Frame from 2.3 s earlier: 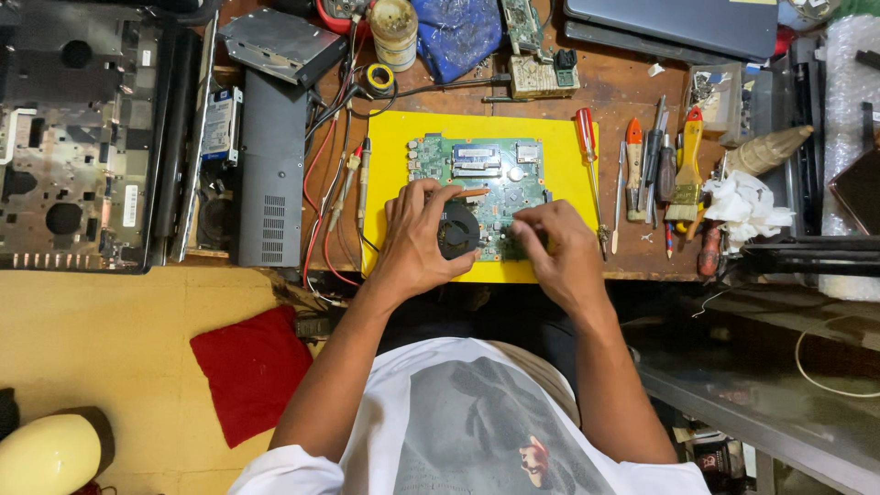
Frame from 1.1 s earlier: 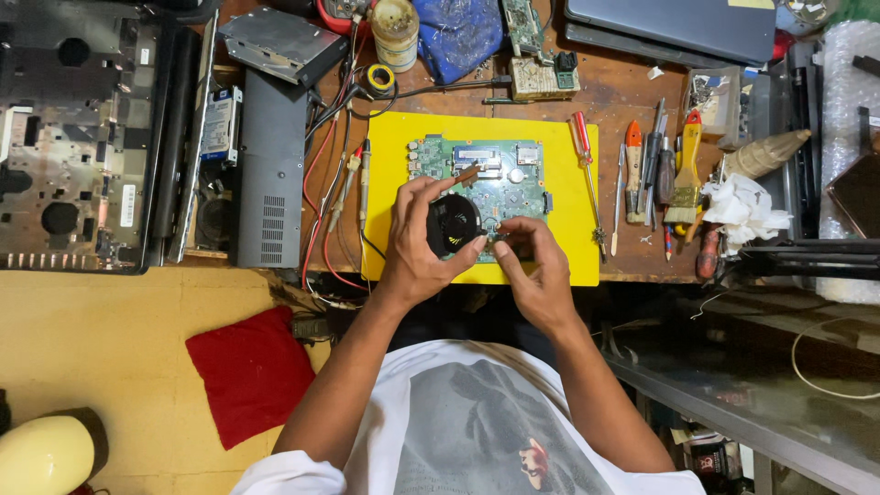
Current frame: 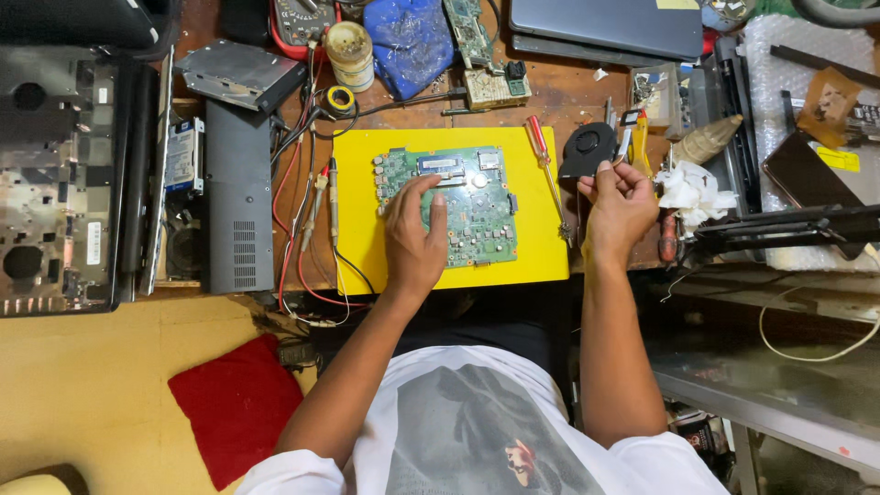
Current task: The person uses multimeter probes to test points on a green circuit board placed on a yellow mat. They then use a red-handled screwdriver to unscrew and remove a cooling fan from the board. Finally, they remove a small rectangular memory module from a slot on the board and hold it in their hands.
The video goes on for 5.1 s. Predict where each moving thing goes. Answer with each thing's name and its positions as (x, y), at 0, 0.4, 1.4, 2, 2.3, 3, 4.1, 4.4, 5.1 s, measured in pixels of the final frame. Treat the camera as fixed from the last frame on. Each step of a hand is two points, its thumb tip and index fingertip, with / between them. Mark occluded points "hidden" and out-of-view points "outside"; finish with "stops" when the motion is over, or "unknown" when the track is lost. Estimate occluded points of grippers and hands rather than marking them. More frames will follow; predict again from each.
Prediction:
black cooling fan: (588, 148) (579, 142) (573, 136) stops
green circuit board: (454, 209) (454, 209) (445, 192) (446, 197) (447, 197) (444, 198) (438, 203) stops
left hand: (433, 198)/(437, 178) (409, 205)/(400, 180) (382, 200)/(365, 160) (381, 203)/(364, 162) (383, 203)/(366, 161) (381, 203)/(365, 162) (378, 206)/(378, 181) stops
right hand: (605, 163)/(615, 165) (594, 174)/(606, 168) (520, 193)/(521, 191) (518, 198)/(521, 188) (517, 197)/(518, 187) stops

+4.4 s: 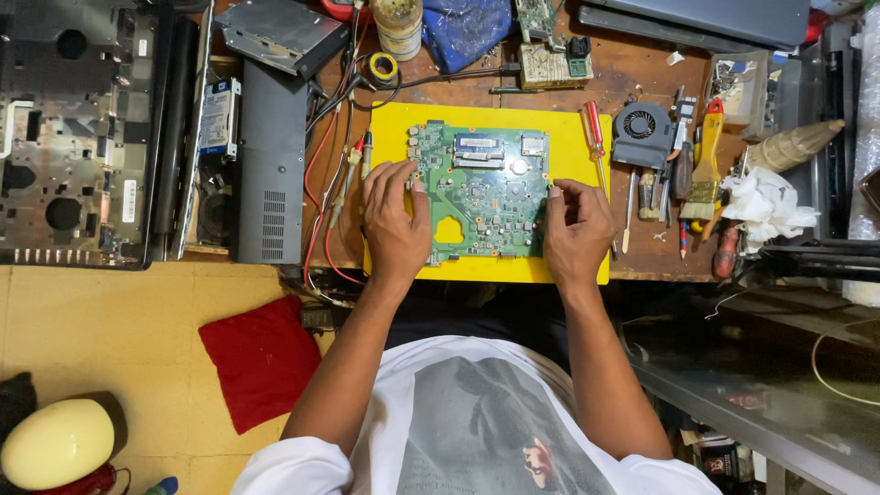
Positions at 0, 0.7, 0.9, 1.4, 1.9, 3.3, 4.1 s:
blue memory module: (477, 142) (477, 142) (477, 142) (477, 142) (477, 142) (471, 141) (535, 230)
left hand: (414, 186)/(415, 164) (413, 184)/(415, 162) (430, 163)/(401, 132) (452, 139)/(432, 125) (449, 137)/(445, 123) (457, 137)/(451, 143) (509, 225)/(497, 225)
right hand: (560, 190)/(557, 182) (560, 189)/(557, 182) (547, 172)/(557, 161) (506, 143)/(518, 129) (510, 139)/(510, 129) (506, 136)/(508, 138) (652, 55)/(657, 60)

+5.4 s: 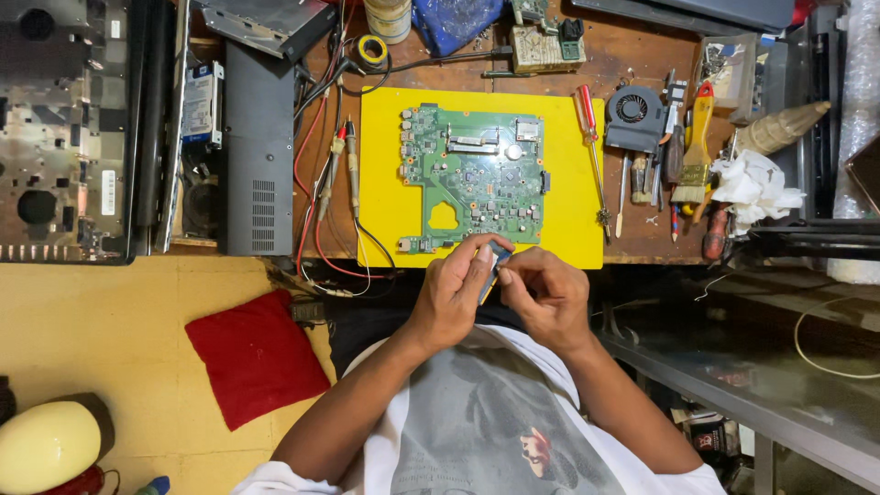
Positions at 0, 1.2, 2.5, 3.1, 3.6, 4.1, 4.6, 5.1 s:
blue memory module: (492, 268) (495, 275) (489, 290) (494, 301) (492, 297) (500, 301) (499, 290) (494, 292)
left hand: (480, 253)/(509, 250) (481, 264)/(509, 264) (480, 271)/(508, 272) (486, 281)/(512, 281) (484, 277)/(509, 278) (494, 278)/(521, 271) (483, 274)/(512, 271) (480, 276)/(507, 275)
right hand: (504, 272)/(504, 272) (490, 298)/(490, 298) (498, 293)/(497, 294) (506, 297)/(506, 300) (502, 296)/(501, 299) (520, 289)/(521, 287) (498, 312)/(496, 311) (497, 306)/(497, 305)

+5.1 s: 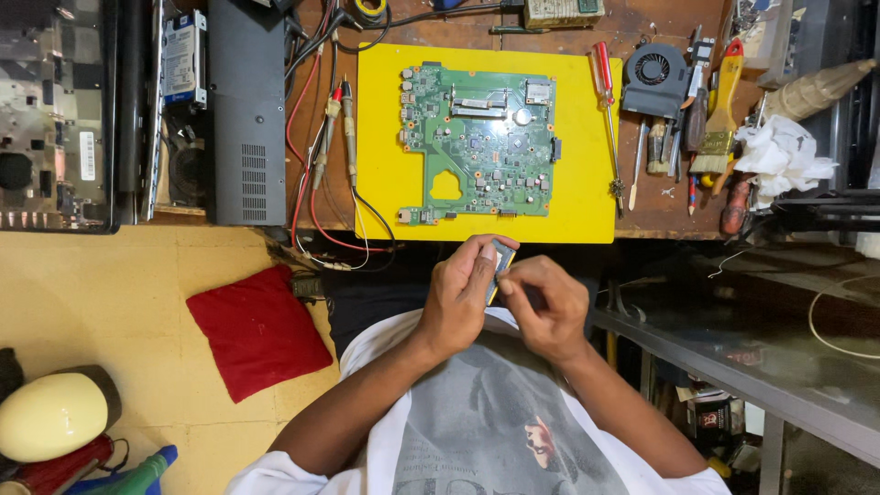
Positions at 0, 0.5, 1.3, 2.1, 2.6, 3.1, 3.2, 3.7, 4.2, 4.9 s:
blue memory module: (499, 267) (497, 269) (508, 257) (499, 252) (495, 256) (493, 255) (493, 247) (494, 251) stops
small white eraser: hidden hidden (517, 276) (517, 261) (510, 250) (500, 257) (485, 275) hidden hidden (487, 272)
left hand: (485, 249)/(514, 249) (484, 247)/(515, 247) (496, 251)/(515, 239) (493, 229)/(517, 214) (496, 226)/(521, 226) (492, 224)/(521, 220) (488, 220)/(518, 218) (490, 228)/(515, 231) (493, 226)/(524, 228) (487, 232)/(514, 234)
right hand: (503, 281)/(503, 281) (482, 314)/(484, 313) (518, 275)/(514, 241) (524, 264)/(525, 255) (512, 249)/(514, 243) (506, 256)/(504, 250) (486, 277)/(486, 271) (499, 263)/(500, 263) (497, 269)/(498, 267) (489, 273)/(490, 273)

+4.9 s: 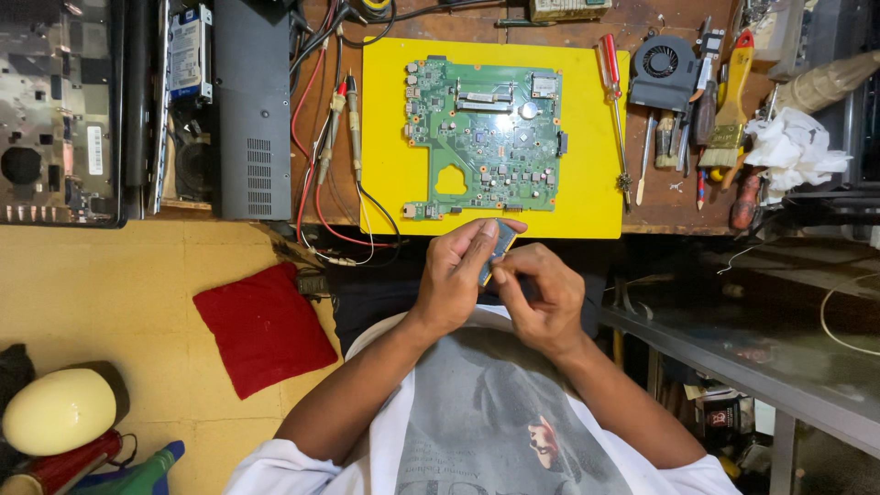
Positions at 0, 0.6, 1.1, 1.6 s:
small white eraser: (494, 267) (498, 263) (518, 239) (505, 252)
right hand: (495, 267)/(496, 267) (500, 265)/(500, 264) (522, 242)/(524, 239) (511, 256)/(510, 254)

